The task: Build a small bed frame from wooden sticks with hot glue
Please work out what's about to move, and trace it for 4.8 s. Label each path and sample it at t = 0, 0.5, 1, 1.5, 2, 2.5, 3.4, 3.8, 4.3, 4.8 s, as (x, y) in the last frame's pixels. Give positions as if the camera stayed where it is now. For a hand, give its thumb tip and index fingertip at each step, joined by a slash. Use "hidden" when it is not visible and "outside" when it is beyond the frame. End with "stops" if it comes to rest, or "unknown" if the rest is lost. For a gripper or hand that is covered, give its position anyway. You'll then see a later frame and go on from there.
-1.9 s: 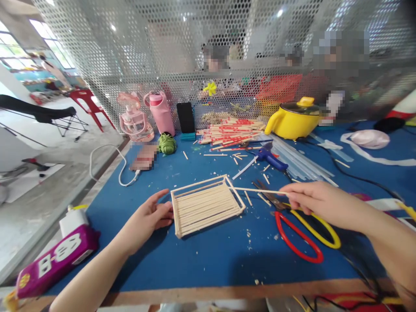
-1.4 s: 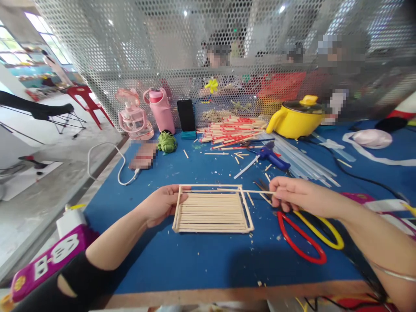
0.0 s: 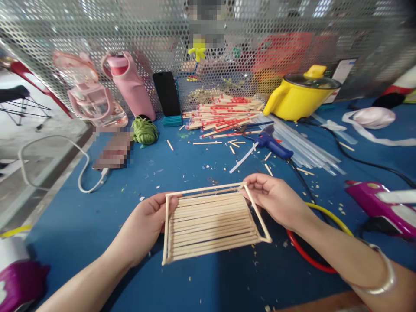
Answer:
wooden stick bed frame: (212, 224) (212, 225) (211, 226) (212, 226) (213, 223) (211, 223) (201, 227) stops
long wooden stick: (209, 195) (209, 195) (208, 195) (208, 195) (208, 193) (206, 193) (301, 259) outside (301, 301) outside
scissors with red and yellow handles: (306, 227) (306, 227) (306, 227) (306, 227) (306, 227) (306, 227) (306, 227) (306, 227) (332, 243) outside
left hand: (183, 198)/(189, 197) (184, 201)/(188, 196) (183, 201)/(188, 196) (182, 201)/(188, 195) (168, 201)/(181, 192) (169, 201)/(180, 192) (152, 253)/(147, 219) outside outside/(308, 305) outside
right hand: (243, 191)/(244, 188) (239, 190)/(243, 190) (240, 191)/(244, 187) (243, 190)/(243, 187) (237, 189)/(243, 189) (243, 190)/(243, 197) outside (353, 306)/(328, 301) (329, 263)/(312, 215) unknown

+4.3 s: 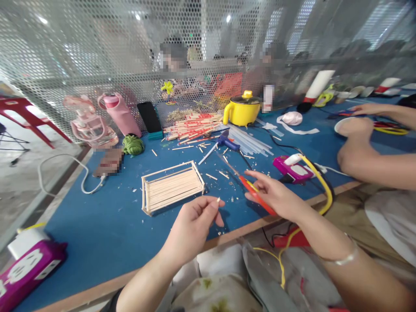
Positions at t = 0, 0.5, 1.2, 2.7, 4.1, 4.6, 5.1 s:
long wooden stick: (218, 201) (223, 200) (226, 207) (225, 211) (211, 210) (197, 193) (205, 171)
scissors with red and yellow handles: (248, 185) (254, 226) (248, 225) (247, 231) (245, 187) (223, 180) (223, 180)
left hand: (220, 199)/(225, 206) (224, 199)/(229, 213) (225, 209)/(234, 217) (222, 217)/(232, 223) (210, 211)/(218, 206) (148, 198)/(147, 192) (151, 180)/(152, 176)
right hand: (245, 194)/(242, 176) (242, 259)/(230, 205) (238, 232)/(243, 199) (246, 239)/(239, 225) (235, 190)/(253, 193) (228, 188)/(220, 194) (224, 165)/(226, 170)

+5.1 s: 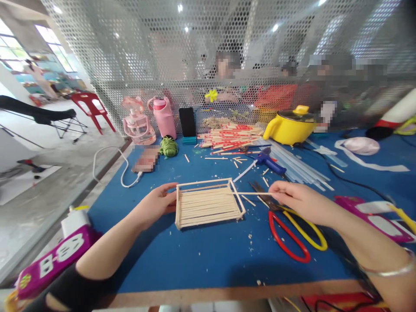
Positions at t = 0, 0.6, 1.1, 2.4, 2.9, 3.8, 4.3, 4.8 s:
wooden stick bed frame: (209, 205) (212, 206) (216, 212) (213, 216) (211, 215) (212, 215) (212, 215) (214, 210)
long wooden stick: (242, 193) (213, 189) (213, 194) hidden hidden hidden hidden hidden
left hand: (185, 191)/(184, 186) (189, 192)/(194, 190) (191, 193)/(197, 190) (194, 198)/(197, 196) (192, 197)/(195, 194) (193, 197)/(197, 195) (191, 199)/(195, 194) (181, 190)/(191, 192)
right hand: (270, 194)/(271, 200) (237, 189)/(239, 193) (237, 193)/(240, 200) (234, 194)/(233, 195) (237, 195)/(231, 192) (232, 195)/(233, 193) (240, 195)/(232, 189) (264, 172)/(262, 163)

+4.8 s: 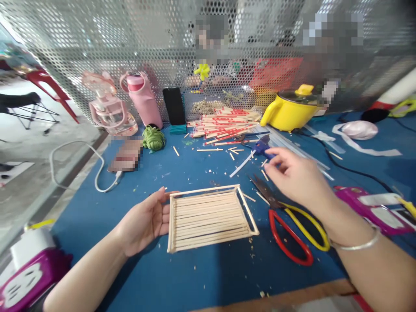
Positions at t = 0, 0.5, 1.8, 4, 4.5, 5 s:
wooden stick bed frame: (210, 218) (209, 221) (208, 224) (197, 180) stops
blue hot glue gun: (264, 147) (268, 150) (290, 202) hidden (277, 221) (263, 215)
left hand: (170, 194)/(182, 195) (176, 198)/(187, 199) (224, 192)/(221, 198) (185, 182)/(186, 180) (203, 204)/(208, 210) (203, 207)/(210, 213)
right hand: (267, 166)/(264, 155) (278, 167)/(276, 154) (299, 221)/(301, 239) unknown

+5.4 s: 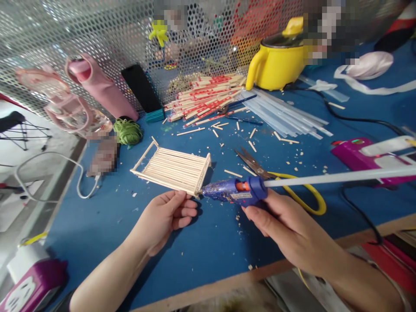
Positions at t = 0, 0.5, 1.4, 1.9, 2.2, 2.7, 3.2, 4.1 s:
wooden stick bed frame: (174, 168) (171, 174) (190, 204) (191, 204) (191, 204) (190, 203) (192, 191) (196, 216)
blue hot glue gun: (239, 192) (403, 111) (252, 118) stops
left hand: (185, 194)/(192, 200) (177, 187)/(180, 187) (183, 180)/(186, 186) (188, 164)/(189, 174) (188, 163)/(188, 174) (186, 171)/(186, 180) (170, 254)/(165, 219) (157, 169)/(170, 174)
right hand: (249, 209)/(248, 215) (365, 144)/(349, 124) (203, 169)/(198, 146) (208, 170)/(200, 151) (207, 170)/(201, 151) (206, 169)/(201, 148) (208, 158)/(209, 130) (172, 175)/(185, 181)

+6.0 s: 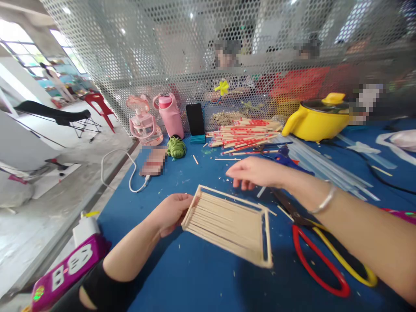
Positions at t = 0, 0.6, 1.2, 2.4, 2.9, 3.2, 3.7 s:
wooden stick bed frame: (228, 225) (228, 215) (222, 202) (219, 207) (242, 222) (249, 221) (245, 214)
blue hot glue gun: (288, 159) (284, 159) (305, 150) (266, 216) (346, 309) (325, 304) (299, 299)
left hand: (204, 199)/(204, 208) (206, 225)/(209, 228) (202, 213)/(203, 226) (194, 218)/(195, 221) (229, 254)/(233, 241) (236, 253)/(243, 241) (234, 245)/(234, 214)
right hand: (226, 178)/(232, 185) (287, 173)/(286, 160) (304, 156)/(306, 154) (262, 242)/(254, 231) outside/(297, 289) unknown

